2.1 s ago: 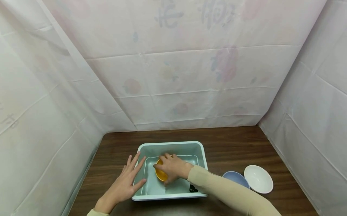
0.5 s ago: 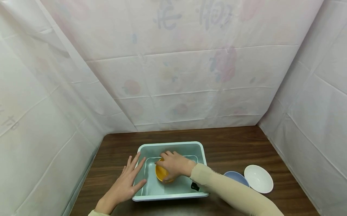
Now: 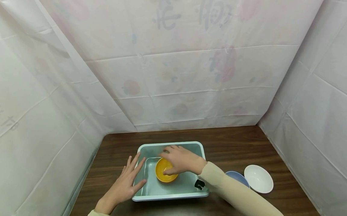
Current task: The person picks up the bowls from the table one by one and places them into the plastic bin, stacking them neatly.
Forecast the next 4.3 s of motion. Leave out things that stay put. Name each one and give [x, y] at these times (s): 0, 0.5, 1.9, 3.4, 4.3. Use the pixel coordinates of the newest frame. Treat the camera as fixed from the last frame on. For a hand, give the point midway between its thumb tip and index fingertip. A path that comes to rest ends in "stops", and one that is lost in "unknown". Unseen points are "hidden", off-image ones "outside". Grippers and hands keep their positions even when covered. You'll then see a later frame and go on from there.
right hand: [156, 166] [165, 158] [209, 160] [219, 173] [217, 182]

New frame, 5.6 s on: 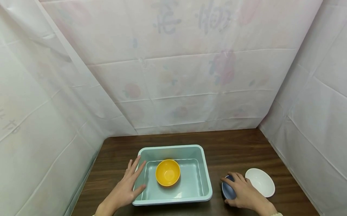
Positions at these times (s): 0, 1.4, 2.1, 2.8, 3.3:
blue bowl: [236, 190] [232, 179] [230, 160] [218, 149] [205, 149]
right hand: [218, 191] [215, 178] [213, 161] [201, 151] [187, 151]

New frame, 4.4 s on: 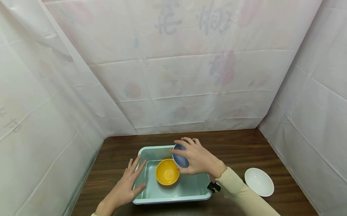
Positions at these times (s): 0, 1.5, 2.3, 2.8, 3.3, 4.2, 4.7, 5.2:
blue bowl: [185, 155] [174, 161] [171, 167] [168, 170] stops
right hand: [169, 161] [158, 169] [155, 176] [152, 178] [152, 179] [154, 172] [159, 164] [168, 153]

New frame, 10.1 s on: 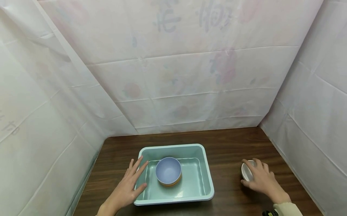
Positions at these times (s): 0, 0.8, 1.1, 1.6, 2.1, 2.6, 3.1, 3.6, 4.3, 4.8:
white bowl: [255, 173] [245, 160] [240, 157] [231, 151] [217, 147] [202, 147] [188, 147] [180, 149] [172, 160] [168, 165]
right hand: [238, 172] [228, 161] [223, 157] [215, 152] [201, 150] [186, 151] [173, 152] [166, 155] [158, 168] [153, 175]

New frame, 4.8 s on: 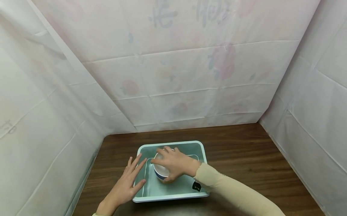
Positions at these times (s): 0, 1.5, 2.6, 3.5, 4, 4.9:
right hand: [151, 172] [150, 175] [151, 176] [150, 176] [150, 175] [151, 165]

